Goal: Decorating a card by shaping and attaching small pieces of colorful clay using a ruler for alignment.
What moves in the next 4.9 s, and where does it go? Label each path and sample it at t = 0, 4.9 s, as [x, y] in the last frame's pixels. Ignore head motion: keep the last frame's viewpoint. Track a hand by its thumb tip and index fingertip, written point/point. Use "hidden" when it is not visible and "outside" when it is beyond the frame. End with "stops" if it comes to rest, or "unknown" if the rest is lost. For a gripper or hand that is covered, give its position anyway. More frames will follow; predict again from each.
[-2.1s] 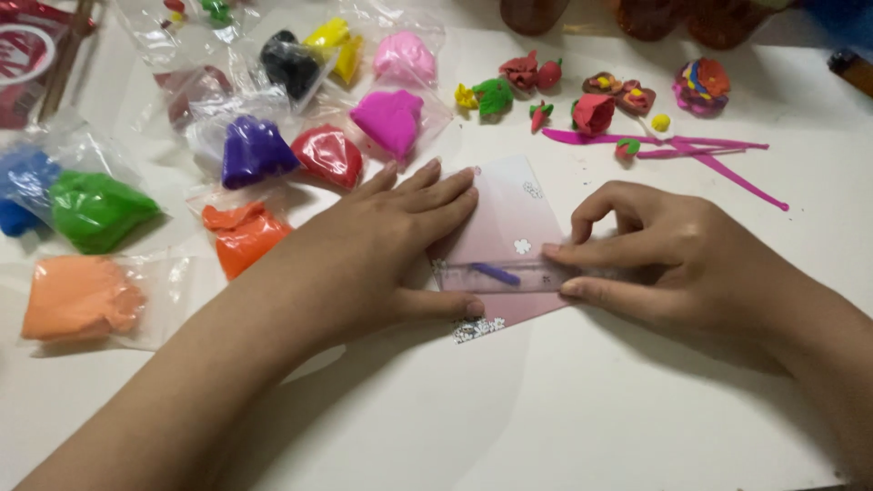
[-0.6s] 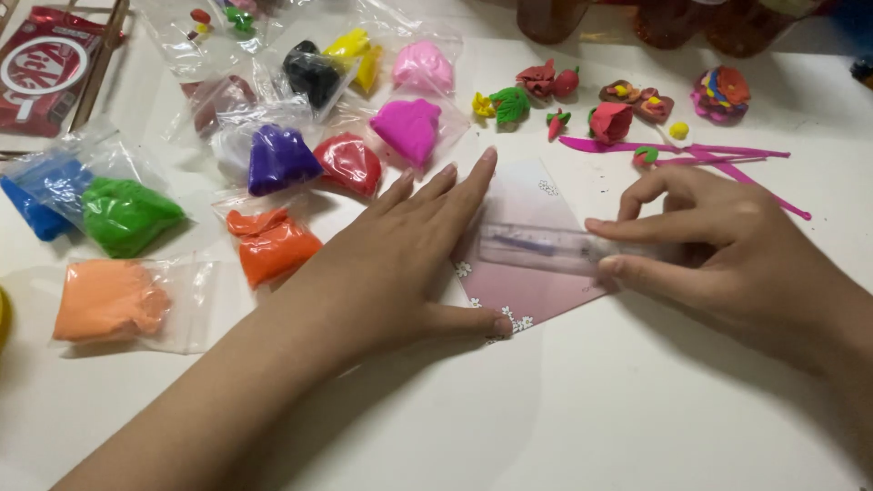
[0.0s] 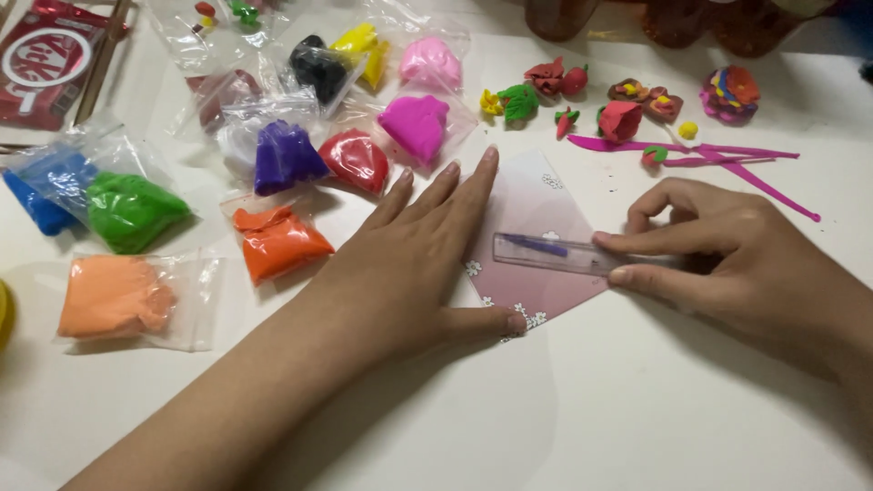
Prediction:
clear plastic ruler: [625, 263] [590, 239]
small piece of purple clay: [537, 247] [519, 216]
pink floral card: [535, 245] [519, 230]
left hand: [529, 332]/[494, 152] [538, 304]/[511, 190]

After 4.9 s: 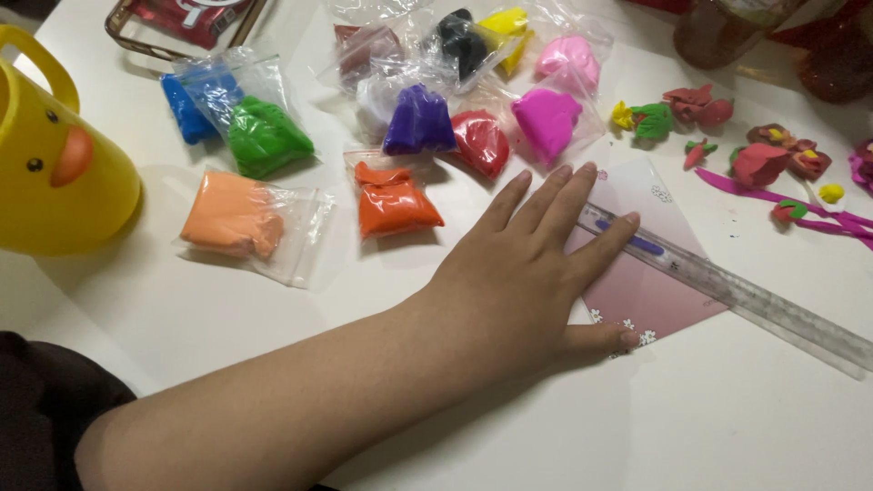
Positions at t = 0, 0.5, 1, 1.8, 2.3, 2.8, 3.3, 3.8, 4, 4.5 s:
clear plastic ruler: [718, 285] [720, 283] [727, 281] [665, 257] [692, 268] [679, 281] [670, 305] [666, 308] [666, 309] [677, 306]
small piece of purple clay: [632, 239] [632, 239] [632, 239] [632, 239] [640, 245] [619, 191] [622, 202] [620, 200] [620, 201] [627, 201]
left hand: [639, 338]/[633, 212] [640, 338]/[636, 213] [636, 343]/[637, 217] [633, 349]/[636, 220] [643, 356]/[683, 147] [675, 252]/[656, 63] [664, 253]/[680, 83] [663, 244]/[675, 79] [657, 242]/[676, 81] [657, 249]/[688, 86]

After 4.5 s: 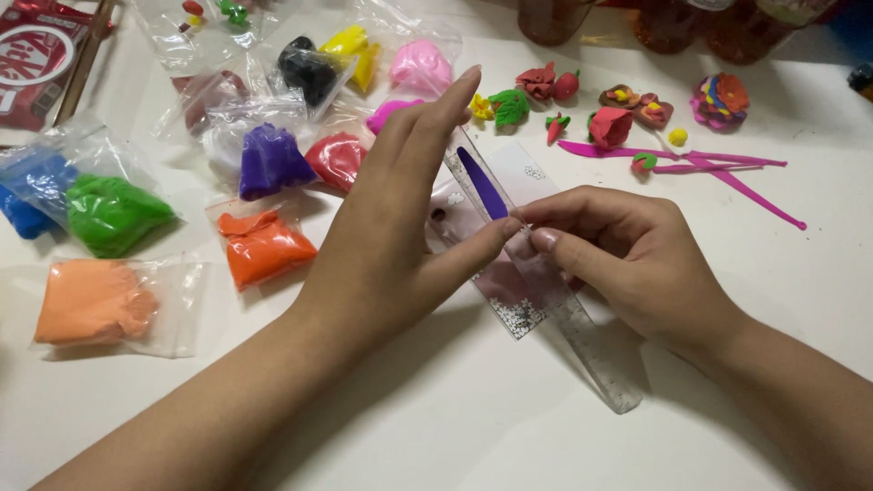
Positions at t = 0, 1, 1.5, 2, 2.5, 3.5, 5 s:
left hand: [506, 224]/[475, 75] [509, 219]/[475, 77] [511, 218]/[480, 81] [507, 223]/[479, 80] [509, 218]/[477, 80] [497, 210]/[474, 79] [493, 204]/[464, 73]

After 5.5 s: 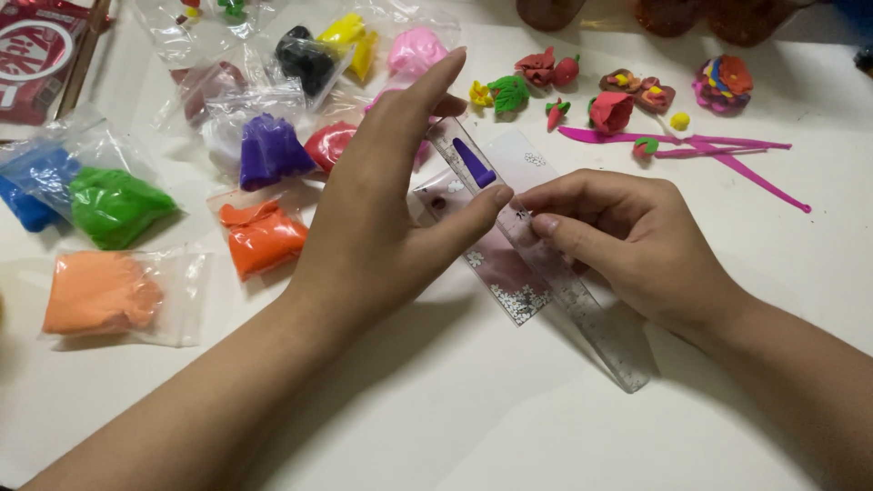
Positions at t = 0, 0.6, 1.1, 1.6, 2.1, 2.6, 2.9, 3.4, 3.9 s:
small piece of purple clay: [475, 164] [467, 156] [470, 161] [457, 144] [465, 151] [458, 150] [454, 142] [446, 128] hidden
left hand: [499, 195]/[460, 55] [482, 174]/[454, 52] [488, 183]/[452, 52] [471, 161]/[447, 46] [452, 137]/[440, 41] [469, 161]/[438, 41] [451, 141]/[419, 27] [433, 114]/[423, 93] [448, 123]/[439, 113]

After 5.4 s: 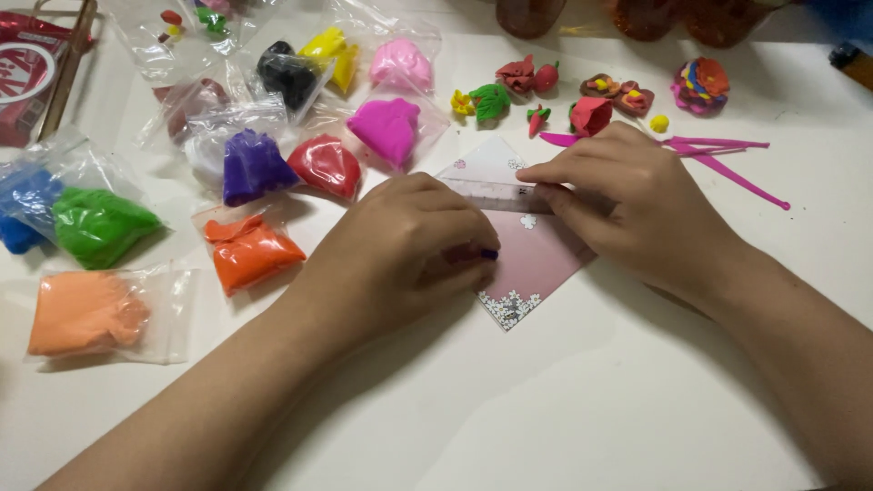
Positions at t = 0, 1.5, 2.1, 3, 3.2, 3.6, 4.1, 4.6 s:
small piece of purple clay: [488, 254] [489, 266] [492, 268] [495, 270] [497, 269] [496, 269] [497, 269] [482, 265]
left hand: [489, 267]/[487, 260] [500, 281]/[504, 268] [493, 274]/[501, 271] [495, 279]/[502, 270] [494, 278]/[500, 270] [492, 275]/[497, 271] [493, 276]/[497, 270] [493, 273]/[496, 263]
right hand: [547, 192]/[520, 179] [533, 197]/[514, 176] [533, 197]/[512, 179] [545, 318]/[502, 300] [537, 322]/[496, 304] [531, 326]/[491, 309] [532, 325]/[488, 299] [526, 305]/[491, 273]

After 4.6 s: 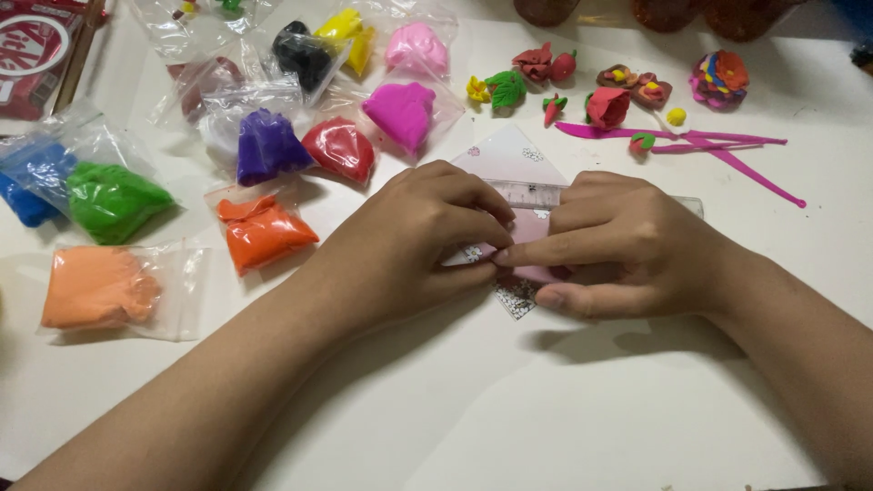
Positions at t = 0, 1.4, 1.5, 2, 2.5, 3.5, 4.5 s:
small piece of purple clay: [495, 255] hidden hidden hidden hidden [527, 252] [545, 244]
left hand: [505, 264]/[509, 254] [515, 266]/[519, 251] [515, 266]/[519, 251] [512, 267]/[516, 253] [500, 267]/[518, 253] [518, 259]/[532, 244] [529, 257]/[545, 233]
right hand: [538, 296]/[504, 264] [529, 310]/[527, 271] [529, 310]/[529, 272] [529, 314]/[523, 271] [527, 321]/[512, 267] [580, 196]/[543, 186] [549, 246]/[556, 210]

